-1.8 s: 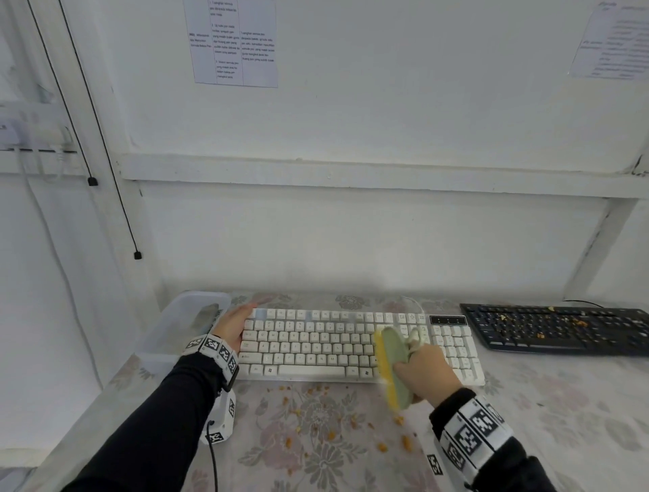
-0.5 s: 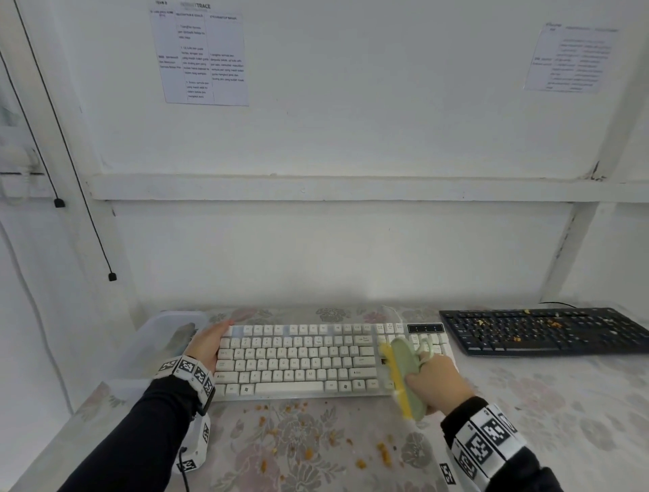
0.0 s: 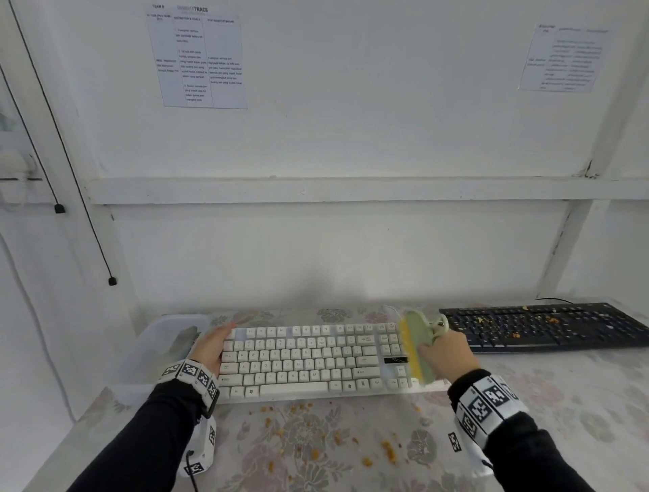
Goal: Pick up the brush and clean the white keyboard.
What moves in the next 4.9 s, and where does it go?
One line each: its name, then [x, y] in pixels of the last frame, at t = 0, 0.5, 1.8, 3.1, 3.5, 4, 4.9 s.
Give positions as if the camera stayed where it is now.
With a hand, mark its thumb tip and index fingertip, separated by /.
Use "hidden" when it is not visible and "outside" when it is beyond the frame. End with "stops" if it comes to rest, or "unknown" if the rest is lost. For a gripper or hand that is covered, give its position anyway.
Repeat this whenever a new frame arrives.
green brush with yellow bristles: [418, 345] [431, 324] [424, 340] [456, 341] [476, 354] [486, 371] [429, 337]
right hand: [425, 344]/[426, 351] [437, 325]/[443, 327] [430, 339]/[433, 344] [463, 342]/[466, 339] [484, 353]/[486, 350] [490, 365]/[497, 362] [447, 334]/[438, 328]

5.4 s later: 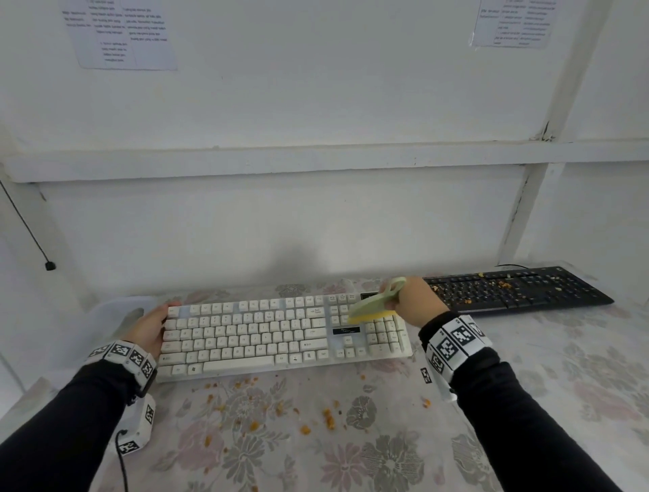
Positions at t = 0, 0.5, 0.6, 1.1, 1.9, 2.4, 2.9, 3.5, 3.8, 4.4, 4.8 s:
green brush with yellow bristles: [372, 306] [387, 291] [374, 297] [384, 306] [379, 332] [361, 335] [359, 335] [322, 349] [220, 361] [198, 367] [186, 368]
left hand: [182, 303]/[178, 304] [178, 300]/[161, 316] [175, 300]/[160, 313] [176, 304]/[184, 306] [178, 303]/[180, 303] [178, 302]/[173, 303] [177, 301]/[174, 296] [167, 305]/[174, 309] [170, 307]/[177, 307] [170, 308]/[184, 310] [172, 307]/[191, 305]
right hand: [391, 296]/[385, 294] [409, 279]/[398, 279] [392, 286]/[383, 285] [403, 299]/[402, 301] [402, 316]/[389, 316] [384, 324]/[366, 322] [382, 327]/[368, 329] [341, 338]/[334, 352] [246, 351]/[239, 360] [227, 362]/[213, 366] [215, 361]/[204, 368]

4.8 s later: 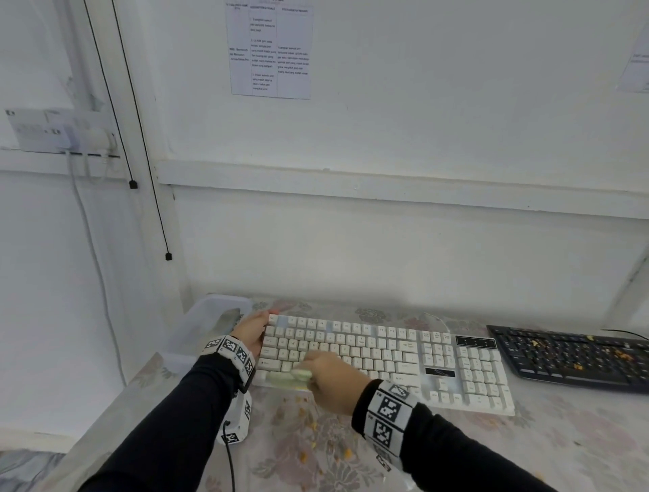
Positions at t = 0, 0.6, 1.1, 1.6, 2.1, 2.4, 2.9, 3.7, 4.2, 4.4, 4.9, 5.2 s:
green brush with yellow bristles: [290, 379] [294, 356] [293, 379] [281, 392] [276, 398] [273, 408] [344, 380] [394, 405] [398, 417] [404, 397] [434, 412] [457, 413]
right hand: [318, 378]/[305, 383] [314, 358]/[316, 372] [306, 375]/[308, 385] [306, 385]/[302, 395] [300, 397]/[276, 388] [297, 404]/[275, 397] [363, 378]/[335, 374] [416, 399]/[389, 403] [422, 409]/[398, 414] [428, 392]/[404, 401] [456, 401]/[440, 419] [479, 400]/[463, 415]

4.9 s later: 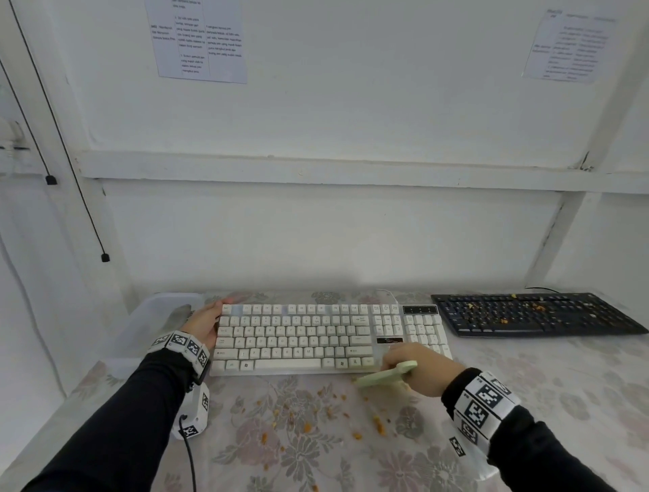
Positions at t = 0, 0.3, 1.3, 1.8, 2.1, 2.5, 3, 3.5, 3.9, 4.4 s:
green brush with yellow bristles: [383, 376] [403, 374] [456, 361] [429, 351] [451, 362] [415, 354] [402, 350] [400, 341] [410, 321] [425, 367]
right hand: [403, 363]/[389, 381] [422, 360]/[408, 375] [473, 348]/[455, 354] [449, 341]/[429, 344] [467, 349]/[452, 354] [436, 343]/[417, 344] [417, 357]/[410, 352] [408, 340]/[409, 344] [416, 320]/[417, 331] [428, 354]/[431, 362]

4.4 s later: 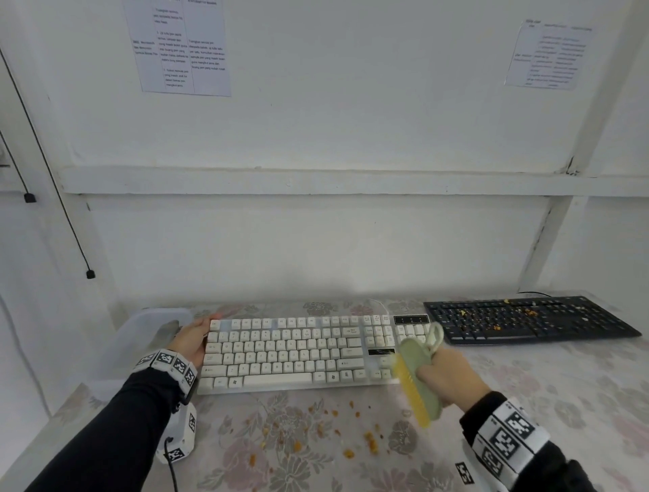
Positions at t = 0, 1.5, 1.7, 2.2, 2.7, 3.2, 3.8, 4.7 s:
green brush with yellow bristles: [417, 379] [441, 322] [445, 351] [450, 326] [467, 342] [450, 377] [430, 350] [369, 383]
right hand: [420, 366]/[422, 375] [445, 309]/[450, 328] [445, 327]/[451, 345] [452, 307]/[461, 329] [470, 317]/[476, 339] [450, 346]/[456, 360] [434, 342]/[433, 344] [373, 376]/[356, 380]

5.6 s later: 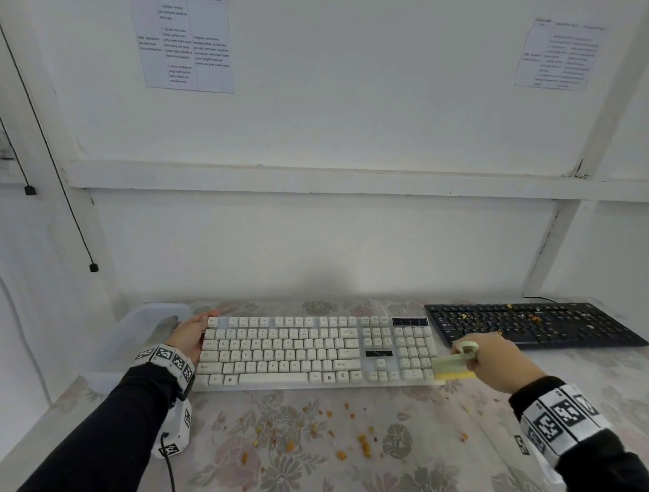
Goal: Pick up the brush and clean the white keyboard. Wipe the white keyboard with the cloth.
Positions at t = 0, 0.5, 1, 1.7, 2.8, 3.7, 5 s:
green brush with yellow bristles: [453, 365] [231, 389] [345, 372] [397, 363] [391, 359] [210, 305] [106, 337]
white keyboard: [318, 352] [323, 353] [323, 352] [323, 357] [322, 356] [339, 355] [339, 355]
left hand: [210, 318]/[222, 314] [208, 321]/[219, 317] [218, 320]/[229, 315] [209, 333]/[220, 328] [214, 334]/[214, 335] [82, 325]/[98, 315] [98, 353]/[108, 349]
right hand: [467, 356]/[446, 361] [252, 379]/[242, 389] [353, 363]/[336, 364] [415, 358]/[390, 359] [406, 353]/[388, 349] [221, 284]/[227, 287] [104, 325]/[116, 316]

